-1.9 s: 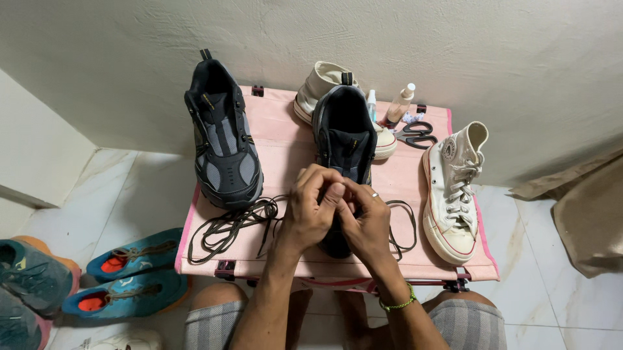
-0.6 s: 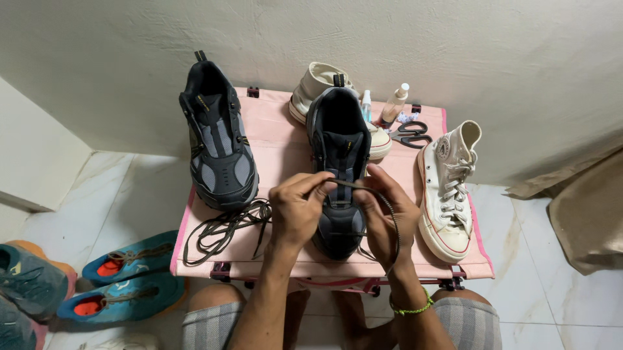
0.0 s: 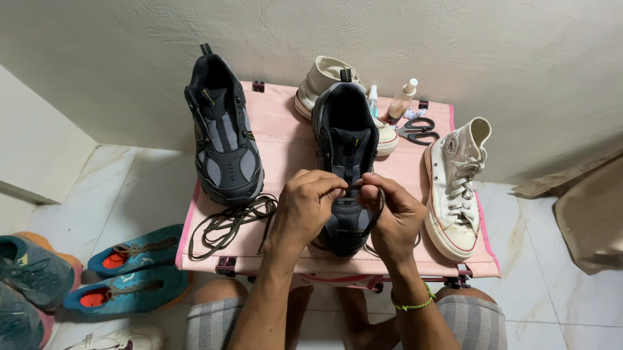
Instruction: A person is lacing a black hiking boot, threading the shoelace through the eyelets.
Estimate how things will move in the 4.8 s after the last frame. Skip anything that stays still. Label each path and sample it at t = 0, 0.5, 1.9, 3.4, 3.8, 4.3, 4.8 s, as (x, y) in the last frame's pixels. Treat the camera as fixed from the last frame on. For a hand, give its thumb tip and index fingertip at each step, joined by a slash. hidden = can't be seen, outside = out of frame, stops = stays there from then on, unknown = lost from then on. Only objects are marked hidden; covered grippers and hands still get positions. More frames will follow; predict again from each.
dark shoelace: (368, 191) (369, 202) (362, 189) (365, 193) (365, 198) (355, 208) (354, 193)
left hand: (342, 188)/(347, 186) (339, 189)/(339, 165) (309, 166)/(307, 166) (326, 201)/(327, 185) (344, 218)/(338, 214) (343, 212)/(341, 211) (326, 187)/(327, 190)
right hand: (363, 187)/(366, 176) (348, 184)/(347, 182) (419, 187)/(397, 163) (355, 264)/(362, 233) (350, 272)/(358, 264) (351, 214)/(349, 199) (371, 194)/(371, 189)

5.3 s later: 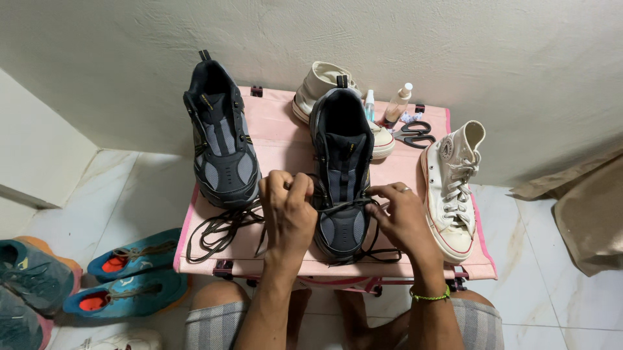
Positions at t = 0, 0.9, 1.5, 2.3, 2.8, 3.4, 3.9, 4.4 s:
dark shoelace: (349, 204) (357, 195) (360, 199) (352, 194) (352, 204) (349, 203) (346, 204) (352, 204)
left hand: (298, 186)/(304, 200) (346, 195)/(348, 171) (357, 204)/(363, 189) (327, 191)/(336, 187) (346, 198)/(347, 201) (345, 198)/(339, 196) (337, 199)/(332, 192) (355, 207)/(355, 201)
right hand: (369, 204)/(368, 193) (369, 202)/(381, 189) (360, 203)/(370, 196) (368, 201)/(370, 196) (359, 204)/(363, 196) (360, 206)/(359, 200) stops

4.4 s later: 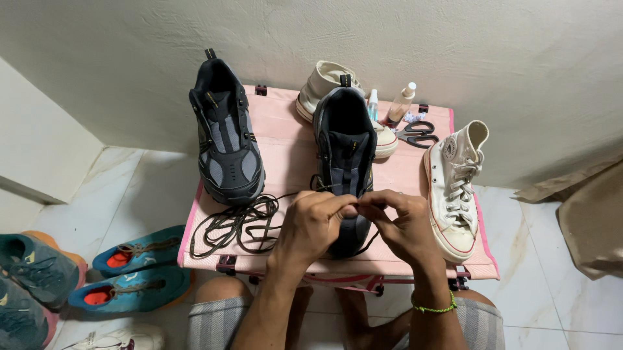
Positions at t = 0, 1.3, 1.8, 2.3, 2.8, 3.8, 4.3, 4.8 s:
dark shoelace: (354, 204) (360, 207) (364, 199) (363, 197) (361, 195) (362, 198) (359, 194) (360, 191)
left hand: (357, 207)/(357, 201) (361, 197)/(364, 187) (361, 196)/(365, 188) (358, 195)/(364, 186) (356, 194)/(357, 185) (359, 198)/(360, 186) (356, 197)/(359, 187) (352, 203)/(357, 186)
right hand: (360, 208)/(358, 203) (367, 212)/(366, 212) (367, 201)/(365, 198) (366, 202)/(366, 198) (364, 198)/(367, 194) (360, 200)/(368, 183) (361, 190)/(364, 189) (366, 181)/(364, 185)

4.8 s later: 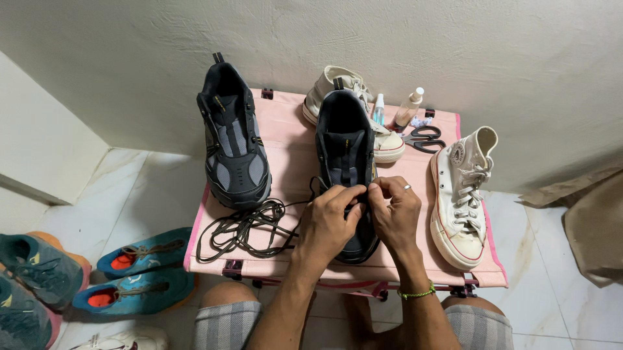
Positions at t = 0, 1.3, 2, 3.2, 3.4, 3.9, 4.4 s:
dark shoelace: (368, 192) (368, 196) (372, 195) (378, 185) (374, 195) (364, 218) (373, 209)
left hand: (359, 205)/(365, 188) (366, 194)/(367, 192) (369, 193)/(369, 191) (345, 187)/(357, 185) (341, 219)/(330, 212) (374, 228)/(370, 219) (363, 235)/(350, 231)
right hand: (374, 183)/(372, 187) (368, 200)/(367, 193) (375, 226)/(380, 238) (369, 194)/(379, 178) (397, 178)/(398, 173) (370, 196)/(377, 192) (379, 187)/(379, 190)

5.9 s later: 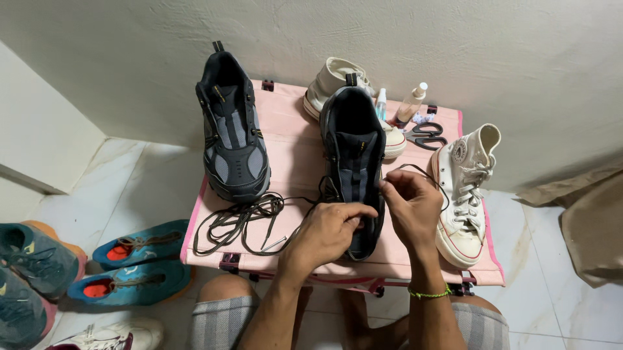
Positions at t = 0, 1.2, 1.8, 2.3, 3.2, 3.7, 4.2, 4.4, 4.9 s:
left hand: (354, 220)/(376, 213) (362, 209)/(370, 198) (362, 208)/(370, 197) (371, 211)/(374, 199) (374, 209)/(373, 206) (371, 212)/(370, 207) (378, 205)/(378, 199) (378, 197)/(377, 198) (379, 198)/(371, 200)
right hand: (381, 183)/(388, 175) (406, 171)/(405, 179) (383, 180)/(385, 182) (392, 173)/(402, 168) (405, 171)/(401, 181) (394, 183)/(399, 184) (388, 187)/(388, 185) (390, 185)/(385, 178) (387, 182)/(386, 179)

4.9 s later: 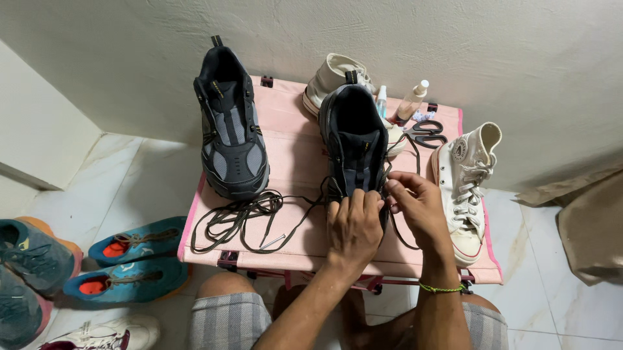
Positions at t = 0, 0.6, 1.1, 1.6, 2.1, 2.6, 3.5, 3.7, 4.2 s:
dark shoelace: (386, 187) (383, 193) (382, 192) (395, 187) (389, 187) (389, 188) (391, 185) (395, 182) (400, 180)
left hand: (380, 197)/(373, 199) (364, 190)/(369, 183) (368, 194)/(369, 184) (396, 167)/(393, 178) (385, 184)/(377, 183) (376, 189)/(374, 189) (373, 181)/(372, 194) (379, 178)/(377, 187) (390, 180)/(385, 189)
right hand: (388, 180)/(387, 178) (378, 198)/(380, 195) (382, 201)/(386, 201) (384, 203)/(384, 204) (382, 196)/(381, 195) (380, 200)/(384, 199) (382, 199)/(385, 196) (383, 200)/(385, 198) (387, 205)/(387, 196)

